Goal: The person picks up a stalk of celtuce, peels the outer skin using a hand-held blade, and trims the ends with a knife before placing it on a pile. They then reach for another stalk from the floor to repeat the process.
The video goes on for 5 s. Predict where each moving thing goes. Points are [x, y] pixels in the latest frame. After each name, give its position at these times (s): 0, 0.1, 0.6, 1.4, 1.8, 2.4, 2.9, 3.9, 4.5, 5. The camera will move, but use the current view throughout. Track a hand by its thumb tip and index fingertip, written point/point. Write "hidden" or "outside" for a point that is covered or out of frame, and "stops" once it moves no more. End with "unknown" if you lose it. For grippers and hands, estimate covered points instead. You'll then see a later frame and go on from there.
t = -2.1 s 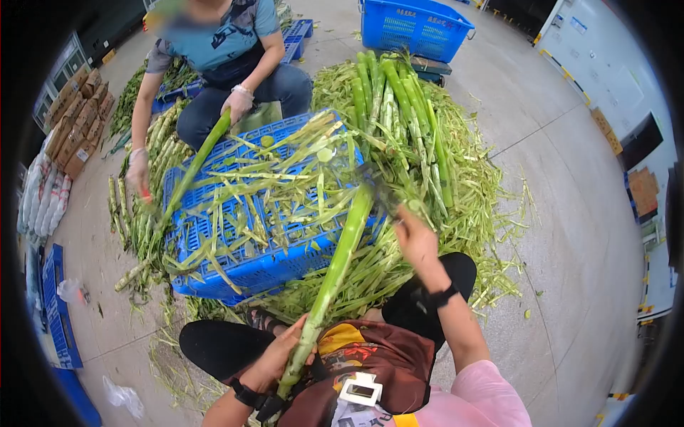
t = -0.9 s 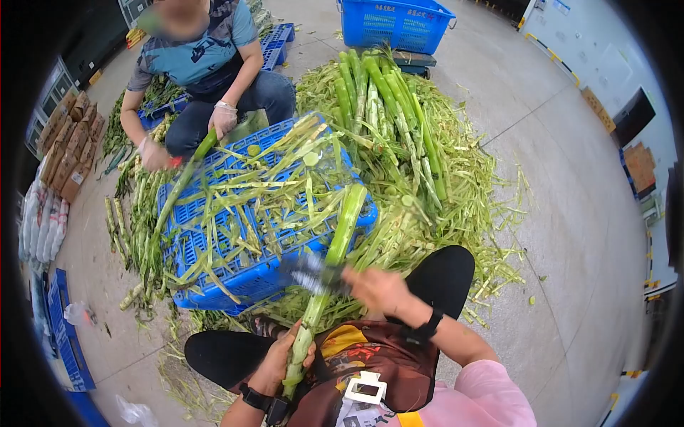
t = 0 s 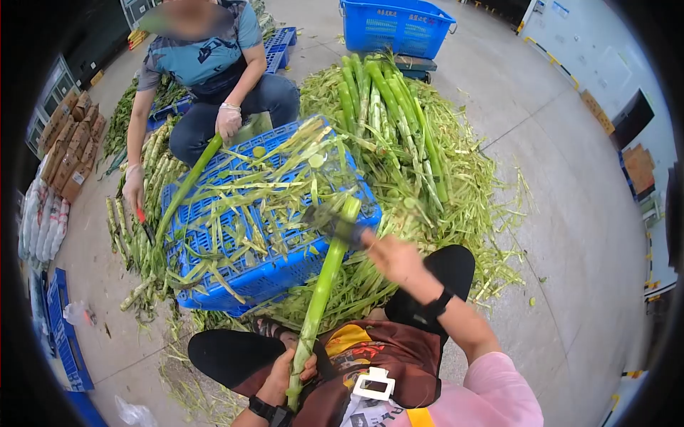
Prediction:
black peeling knife: [337, 226] [312, 277] [340, 218] [369, 196] [355, 203] [371, 214] [331, 239] [312, 289] [380, 212] [310, 282]
mostly peeled celtuce stalk: [321, 296] [318, 299] [317, 301] [318, 295] [317, 295] [307, 304] [319, 296] [325, 292] [318, 287] [266, 318]
left hand: [289, 341]/[310, 347] [286, 341]/[307, 346] [287, 342]/[306, 349] [294, 354]/[284, 334] [296, 354]/[285, 333] [291, 351]/[276, 338] [317, 333]/[307, 317] [327, 334]/[317, 310] [311, 334]/[298, 303] [273, 315]/[280, 290]
right hand: [373, 252]/[369, 233] [357, 274]/[345, 260] [377, 247]/[374, 231] [391, 221]/[393, 222] [377, 227]/[382, 237] [377, 229]/[382, 234] [357, 269]/[365, 255] [352, 296]/[355, 283] [377, 253]/[389, 242] [348, 291]/[349, 274]

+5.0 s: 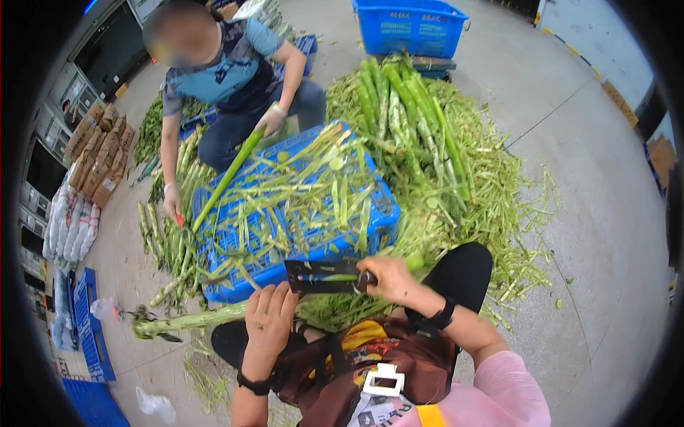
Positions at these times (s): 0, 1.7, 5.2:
black peeling knife: [326, 276] [366, 191] [343, 281]
left hand: [287, 305]/[294, 281] [221, 349]/[208, 343] [239, 370]/[241, 364]
right hand: [363, 286]/[363, 270] [394, 212]/[397, 203] [360, 284]/[359, 273]

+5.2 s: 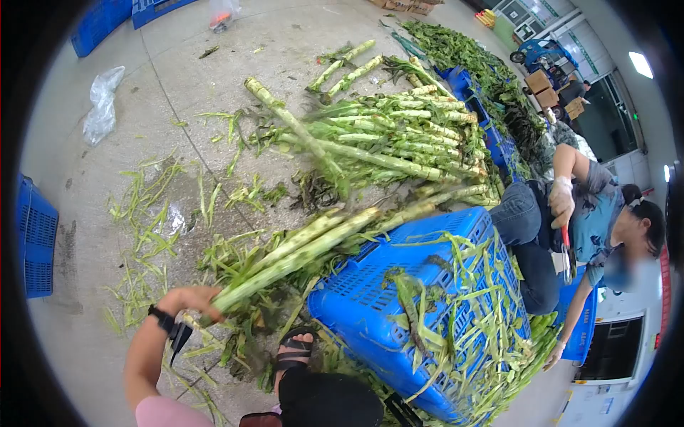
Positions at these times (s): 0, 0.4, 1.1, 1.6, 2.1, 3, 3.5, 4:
black peeling knife: [404, 411] [399, 410] [432, 407] [457, 403] [456, 395] [457, 392] hidden hidden
pair of unpeeled celtuce stalks: [289, 256] [272, 273] [257, 275] stops
thin unpeeled celtuce stalk: [419, 208] [419, 208] [419, 208] [410, 233] [388, 238] [265, 329] stops
long thick celtuce stalk: [297, 130] [297, 130] [297, 130] [297, 130] [297, 130] [297, 130] [297, 130] [286, 173]
left hand: [222, 323]/[225, 308] [253, 311]/[253, 289] unknown

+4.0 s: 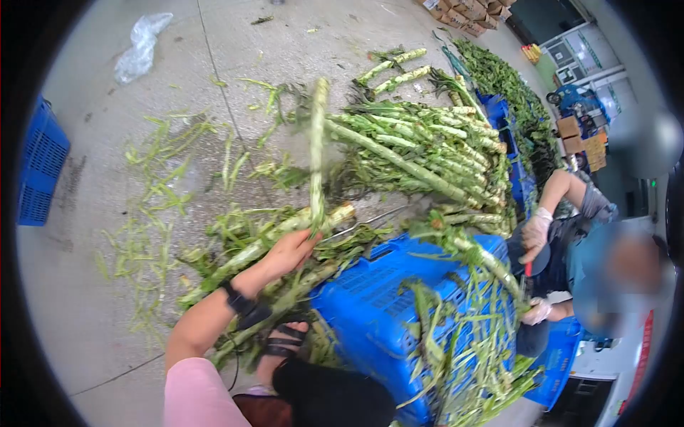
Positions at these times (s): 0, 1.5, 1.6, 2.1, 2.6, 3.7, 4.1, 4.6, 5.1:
long thick celtuce stalk: [317, 158] [275, 253] [341, 329] [359, 386] [354, 389] [352, 396] [351, 403] [353, 394] [353, 397]
left hand: [319, 239]/[321, 244] outside outside outside outside outside outside outside outside
right hand: outside/[434, 426] outside outside outside outside outside outside outside outside

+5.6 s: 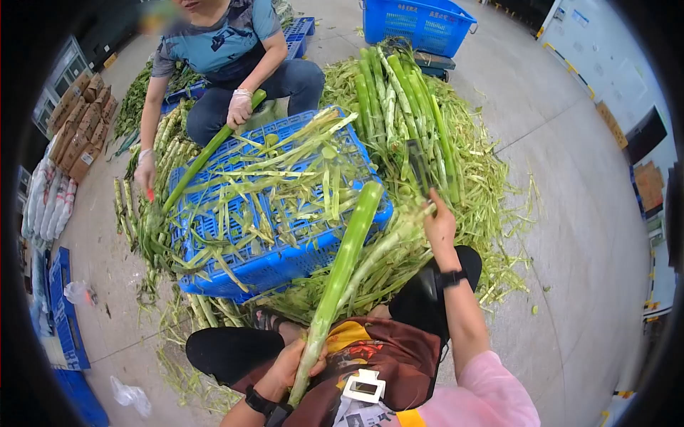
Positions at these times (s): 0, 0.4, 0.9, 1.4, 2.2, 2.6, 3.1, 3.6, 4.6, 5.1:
black peeling knife: [420, 171] [417, 173] [406, 168] [364, 195] [394, 176] [405, 169] [385, 180] [376, 197] [357, 235] [335, 246]
left hand: [303, 329]/[323, 344] [304, 326]/[318, 317] [300, 320]/[322, 341] [302, 317]/[324, 330] [308, 312]/[324, 303] [307, 318]/[321, 308] [310, 314]/[325, 304] [311, 317]/[329, 314] [312, 310]/[330, 307] [306, 315]/[323, 305]
right hand: [420, 203]/[424, 191] [416, 204]/[420, 190] [414, 200]/[419, 189] [385, 230]/[387, 224] [407, 212]/[413, 195] [408, 202]/[413, 187] [406, 205]/[406, 189] [400, 227]/[402, 219] [388, 268]/[386, 248] [372, 266]/[365, 247]

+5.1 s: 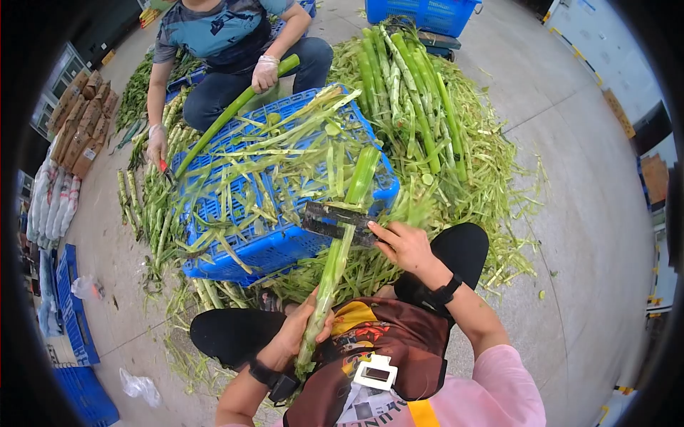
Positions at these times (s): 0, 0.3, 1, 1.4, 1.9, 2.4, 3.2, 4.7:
black peeling knife: [340, 223] [340, 213] [343, 195] [359, 192] [381, 161] [394, 156] [373, 163] [370, 171]
long thick celtuce stalk: [336, 259] [338, 253] [336, 258] [340, 262] [339, 266] [333, 270] [331, 272] [321, 273]
left hand: [310, 296]/[328, 285] [310, 289]/[331, 287] [310, 298]/[331, 305] [313, 297]/[330, 287] [309, 306]/[328, 303] [298, 312]/[320, 322] [295, 313]/[321, 317] [307, 321]/[299, 299]
right hand: [378, 244]/[370, 224] [379, 230]/[371, 211] [367, 230]/[369, 205] [396, 216]/[388, 194] [406, 193]/[407, 173] [411, 183]/[415, 164] [395, 197]/[398, 177] [390, 195]/[398, 205]

